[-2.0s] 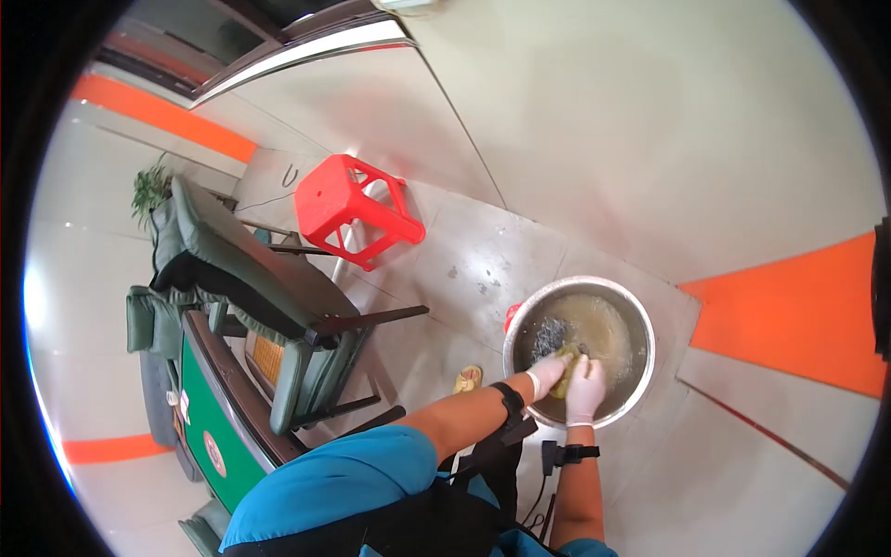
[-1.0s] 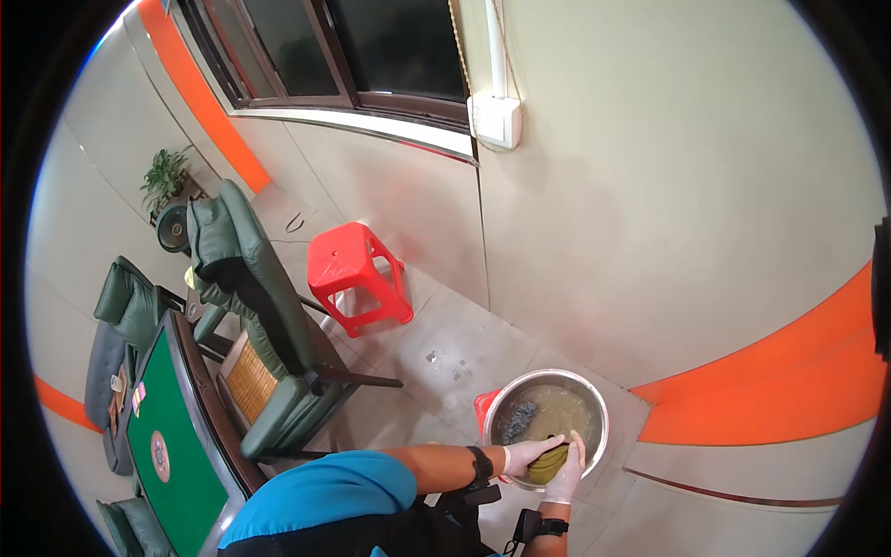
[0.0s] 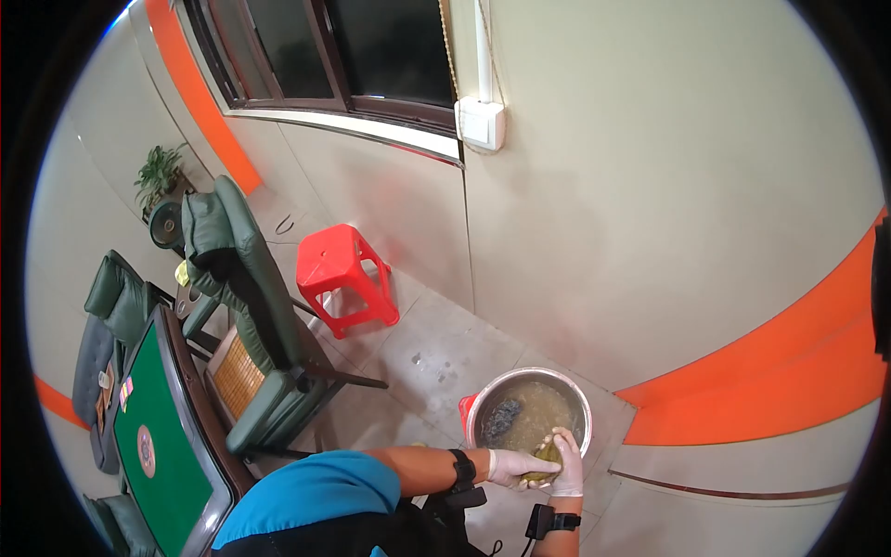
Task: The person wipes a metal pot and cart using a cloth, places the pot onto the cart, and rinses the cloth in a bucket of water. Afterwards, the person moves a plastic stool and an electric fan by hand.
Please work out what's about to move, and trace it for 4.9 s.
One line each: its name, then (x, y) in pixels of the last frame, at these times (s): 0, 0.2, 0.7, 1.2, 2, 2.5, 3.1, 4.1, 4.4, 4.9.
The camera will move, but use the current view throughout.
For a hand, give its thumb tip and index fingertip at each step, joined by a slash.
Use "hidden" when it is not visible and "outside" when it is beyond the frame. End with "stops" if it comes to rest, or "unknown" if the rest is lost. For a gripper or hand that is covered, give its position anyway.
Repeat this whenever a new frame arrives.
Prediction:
olive-yellow cloth with black trim: (544, 462) (542, 455) (538, 458) (532, 462) (536, 442) (462, 421) (339, 393) (366, 256) (388, 200) (335, 195)
left hand: (560, 464)/(551, 474) (555, 469)/(543, 476) (543, 445)/(547, 459) (549, 475)/(546, 479) (518, 453)/(515, 448) (464, 433)/(469, 426) (335, 393)/(351, 392) (280, 261)/(300, 255) (276, 177)/(287, 172) (233, 175)/(239, 169)
right hand: (560, 433)/(555, 427) (549, 432)/(545, 425) (556, 430)/(552, 427) (541, 429)/(532, 425) (540, 436)/(538, 431) (573, 415)/(563, 412) (385, 407)/(391, 394) (371, 229)/(366, 240) (393, 175)/(386, 186) (330, 180)/(327, 192)

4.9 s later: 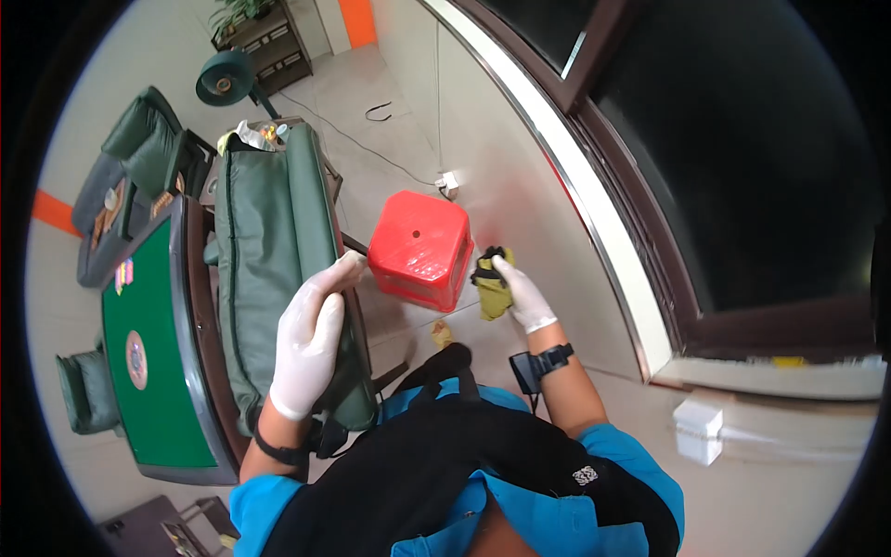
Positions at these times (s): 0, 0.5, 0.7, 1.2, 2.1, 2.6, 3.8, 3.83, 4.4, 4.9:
olive-yellow cloth with black trim: (491, 284) (425, 257) (418, 262) (416, 256) (416, 125) (380, 37) (353, 6) (349, 6) outside outside
red plastic stool: (420, 248) (420, 248) (420, 248) (417, 246) (406, 144) (350, 64) (336, 17) (332, 17) (313, 2) outside
left hand: (339, 294)/(354, 258) (307, 280)/(324, 253) (302, 274)/(324, 265) (257, 277)/(307, 277) (252, 264)/(296, 250) (255, 262)/(300, 249) (275, 87)/(290, 94) (274, 92)/(289, 98) (263, 124)/(277, 127) (278, 75)/(286, 82)
right hand: (497, 254)/(481, 260) (411, 240)/(412, 253) (404, 250)/(407, 259) (401, 246)/(416, 242) (406, 101)/(401, 119) (377, 12)/(366, 26) outside outside outside outside

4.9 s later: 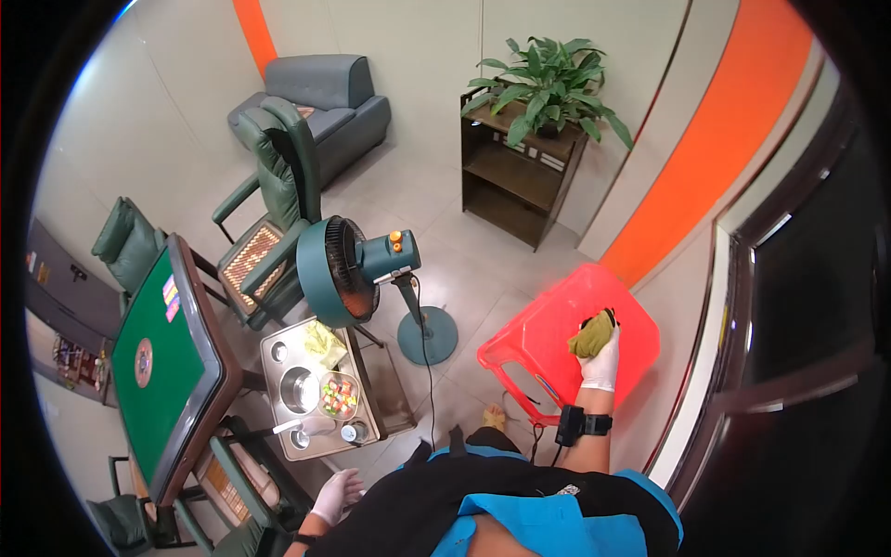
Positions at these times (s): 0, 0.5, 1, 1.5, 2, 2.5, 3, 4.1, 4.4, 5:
olive-yellow cloth with black trim: (592, 334) (621, 293) (602, 258) (585, 253) (580, 261) (623, 238) (566, 262) (532, 238) (510, 227) (447, 217)
red plastic stool: (571, 343) (593, 303) (582, 277) (575, 263) (581, 276) stops
left hand: (343, 467)/(354, 467) (403, 380)/(410, 384) (424, 315)/(432, 323) (405, 309)/(412, 318) (451, 264)/(450, 279) (487, 232)/(484, 246) (485, 238)/(482, 251) (469, 282)/(457, 292) (461, 310)/(449, 322) (426, 276)/(408, 296)
right hand: (616, 317)/(600, 312) (639, 278)/(623, 272) (616, 243)/(603, 244) (599, 240)/(590, 242) (592, 248)/(585, 266) (626, 229)/(628, 242) (571, 264)/(565, 258) (525, 235)/(523, 232) (500, 225)/(496, 222) (444, 217)/(435, 217)

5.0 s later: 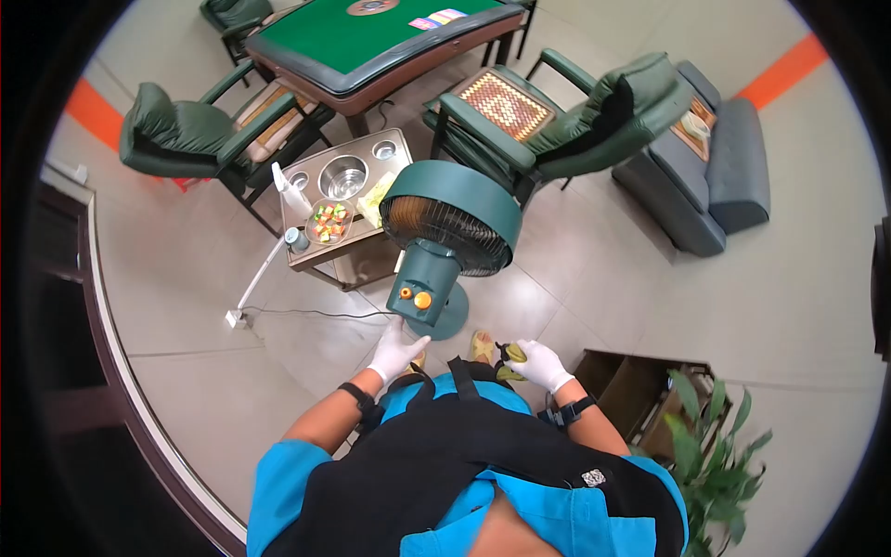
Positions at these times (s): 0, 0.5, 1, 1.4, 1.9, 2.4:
olive-yellow cloth with black trim: (511, 362) (565, 349) (558, 359) (547, 375) (527, 374) (492, 375)
teal electric pedestal fan: (443, 237) (443, 239) (434, 254) (383, 297) (300, 363) (290, 387)
left hand: (424, 335)/(405, 310) (453, 293)/(441, 288) (429, 311)/(422, 305) (391, 345)/(376, 336) (327, 397)/(316, 396) (310, 418)/(304, 415)
right hand: (509, 360)/(515, 345) (564, 346)/(569, 331) (554, 359)/(558, 344) (542, 375)/(547, 361) (524, 377)/(525, 359) (493, 380)/(493, 363)

